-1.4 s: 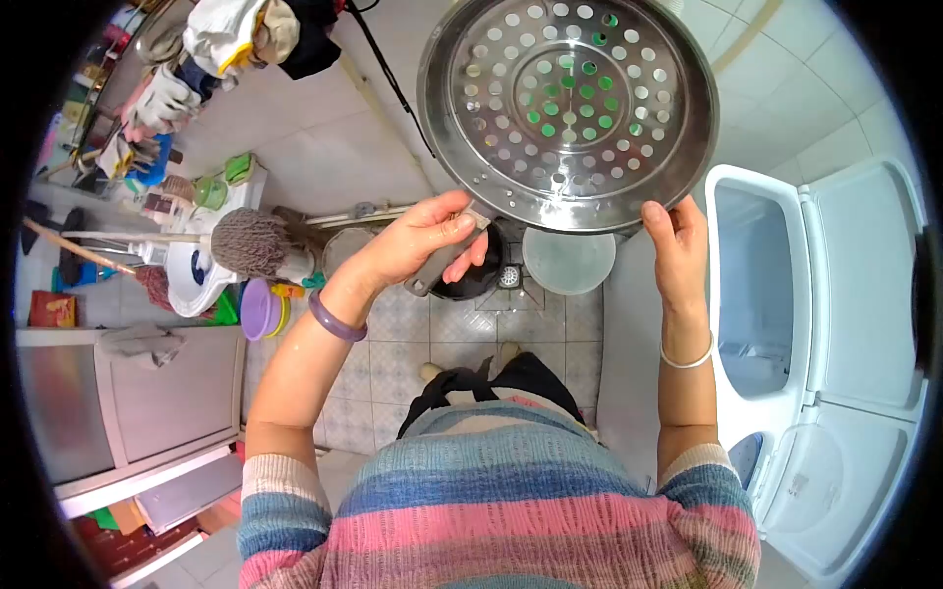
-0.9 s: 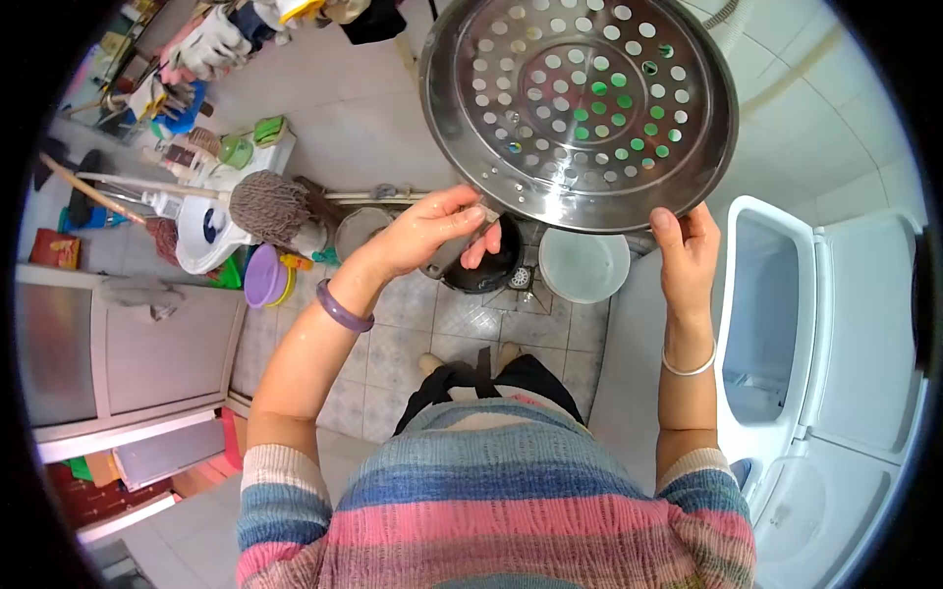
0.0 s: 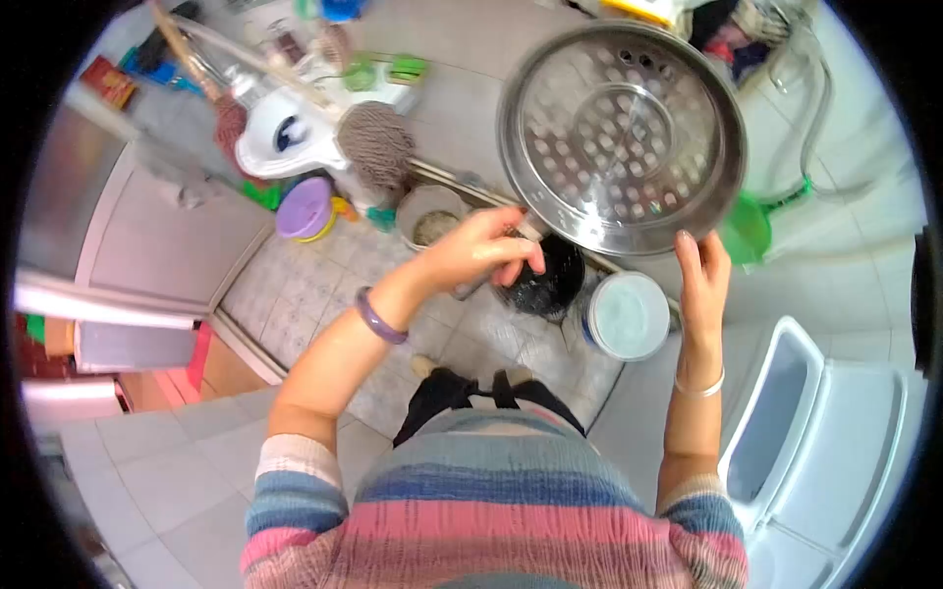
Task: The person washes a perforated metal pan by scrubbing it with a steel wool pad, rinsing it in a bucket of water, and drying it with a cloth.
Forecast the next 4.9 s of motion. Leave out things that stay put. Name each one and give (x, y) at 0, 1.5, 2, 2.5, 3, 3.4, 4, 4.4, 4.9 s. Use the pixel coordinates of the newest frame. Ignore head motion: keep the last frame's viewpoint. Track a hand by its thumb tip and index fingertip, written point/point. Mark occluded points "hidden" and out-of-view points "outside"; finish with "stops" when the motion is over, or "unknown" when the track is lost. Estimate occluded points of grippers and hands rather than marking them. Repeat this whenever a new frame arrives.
perforated metal pan: (620, 135) (160, 271) (146, 248) (106, 242) (99, 242) (93, 244) (88, 248) (91, 251) (92, 256)
gray drying cloth: (177, 174) (146, 164) (84, 187) (89, 213) (85, 232) (88, 242) (80, 227) (96, 223) (104, 234)
left hand: (532, 246)/(543, 236) (174, 278)/(177, 280) (158, 263)/(159, 263) (124, 251)/(124, 249) (119, 266)/(114, 263) (114, 267)/(105, 268) (110, 263)/(103, 262) (111, 277)/(102, 277) (112, 281)/(103, 283)
right hand: (678, 234)/(675, 225) (172, 189)/(176, 189) (73, 160)/(72, 164) (116, 254)/(108, 245) (109, 262)/(104, 264) (111, 258)/(111, 254) (92, 221)/(88, 220) (113, 239)/(111, 236) (114, 238)/(113, 235)

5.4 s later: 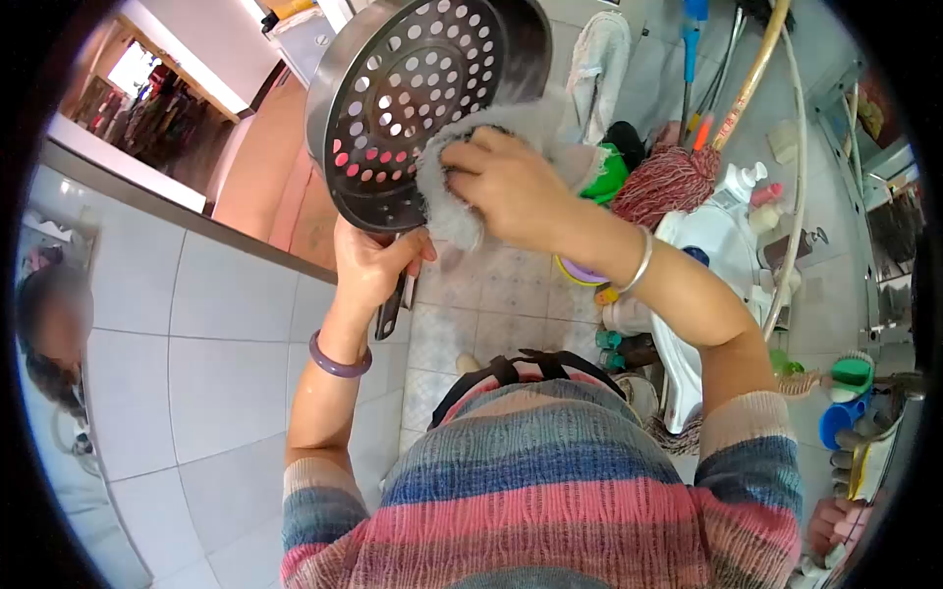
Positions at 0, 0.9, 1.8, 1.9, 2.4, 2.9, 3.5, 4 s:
perforated metal pan: (423, 100) (432, 95) (437, 165) (438, 140) (475, 181) (510, 154) (454, 162) (441, 142)
gray drying cloth: (494, 159) (507, 208) (509, 96) (518, 110) (536, 149) (510, 116) (513, 130) (506, 166)
left hand: (417, 230)/(414, 200) (414, 238)/(421, 219) (398, 212)/(401, 159) (393, 206)/(400, 154) (405, 220)/(427, 182) (420, 224)/(422, 170) (391, 240)/(392, 177) (407, 250)/(397, 220)
right hand: (479, 192)/(468, 181) (497, 188)/(469, 168) (483, 141)/(474, 116) (465, 150)/(456, 132) (485, 152)/(476, 139) (462, 192)/(454, 180) (521, 124)/(521, 108) (521, 102)/(522, 73)

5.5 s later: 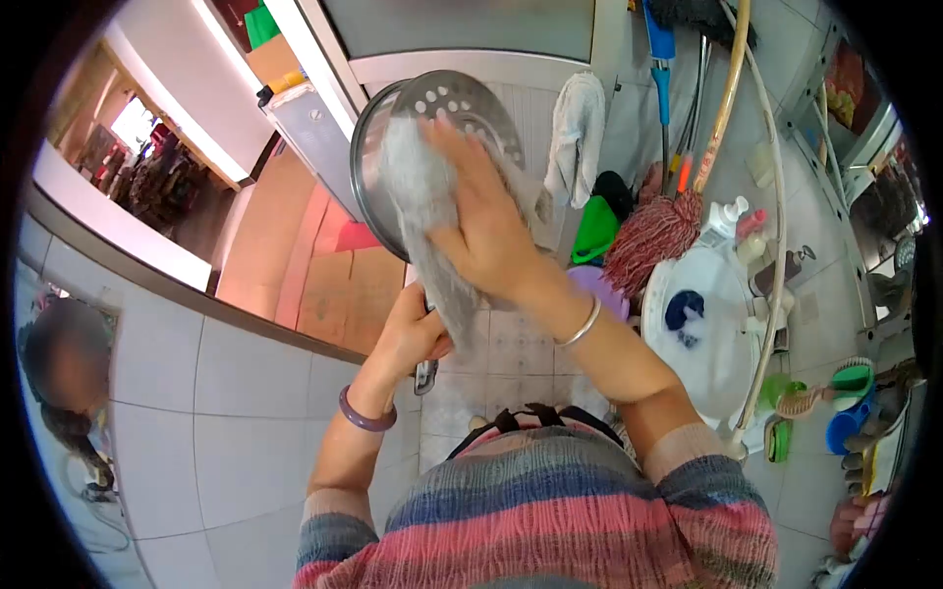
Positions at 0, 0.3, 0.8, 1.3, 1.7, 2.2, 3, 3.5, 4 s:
perforated metal pan: (436, 159) (433, 204) (352, 160) (373, 146) (324, 175) (312, 177) (301, 178) (322, 165) (439, 111)
gray drying cloth: (439, 214) (506, 266) (515, 274) (390, 199) (480, 255) (437, 241) (512, 291) (454, 276) (411, 254)
left hand: (456, 305)/(463, 295) (461, 341)/(464, 329) (390, 308)/(394, 296) (437, 294)/(437, 306) (366, 288)/(369, 271) (394, 280)/(389, 265) (305, 258)/(343, 270) (324, 256)/(377, 275) (429, 293)/(390, 242)
right hand: (424, 225)/(423, 162) (461, 137)/(471, 94) (545, 230)/(547, 215) (419, 276)/(374, 260) (499, 231)/(486, 218) (467, 253)/(441, 222) (509, 226)/(494, 226) (464, 241)/(438, 234) (431, 226)/(413, 220)

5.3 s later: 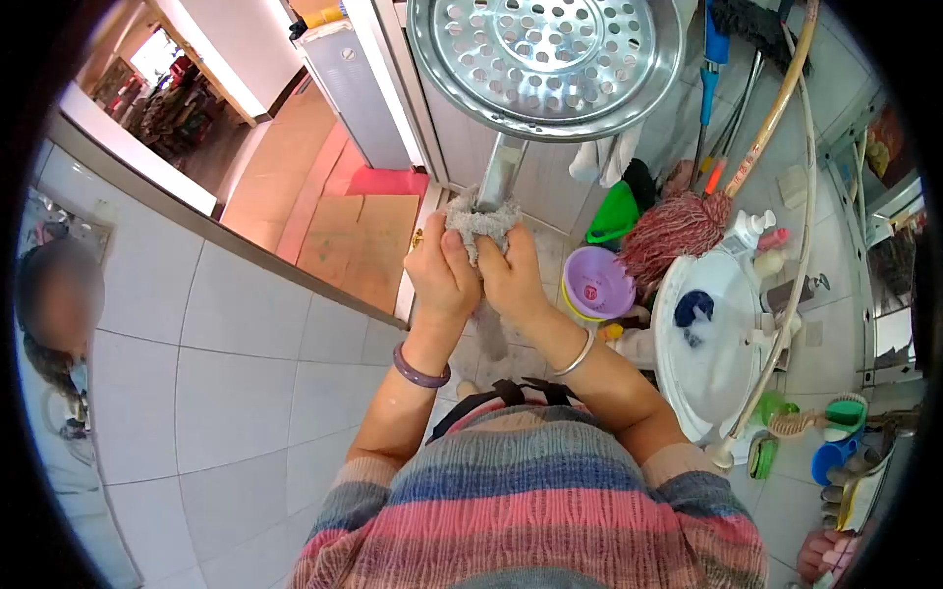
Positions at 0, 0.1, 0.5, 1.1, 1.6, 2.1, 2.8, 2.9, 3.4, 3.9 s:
perforated metal pan: (545, 44) (523, 42) (470, 42) (483, 23) (453, 21) (407, 65) (471, 95) (489, 114) (479, 115) (478, 121)
gray drying cloth: (482, 236) (484, 241) (486, 258) (470, 254) (487, 248) (492, 282) (466, 130) (543, 92) (634, 174) (494, 250)
left hand: (457, 227)/(455, 210) (465, 231)/(459, 217) (451, 236)/(459, 224) (509, 249)/(487, 217) (490, 272)/(482, 221) (478, 203)/(487, 189) (477, 256)/(472, 256) (486, 269)/(478, 263) (468, 263)/(459, 249) (459, 235)/(454, 233)
right hand: (477, 236)/(469, 209) (485, 234)/(477, 211) (517, 199)/(493, 206) (483, 220)/(492, 175) (512, 224)/(507, 197) (507, 242)/(502, 219) (480, 180)/(439, 157) (533, 115)/(505, 88) (560, 149)/(548, 119) (517, 290)/(491, 273)

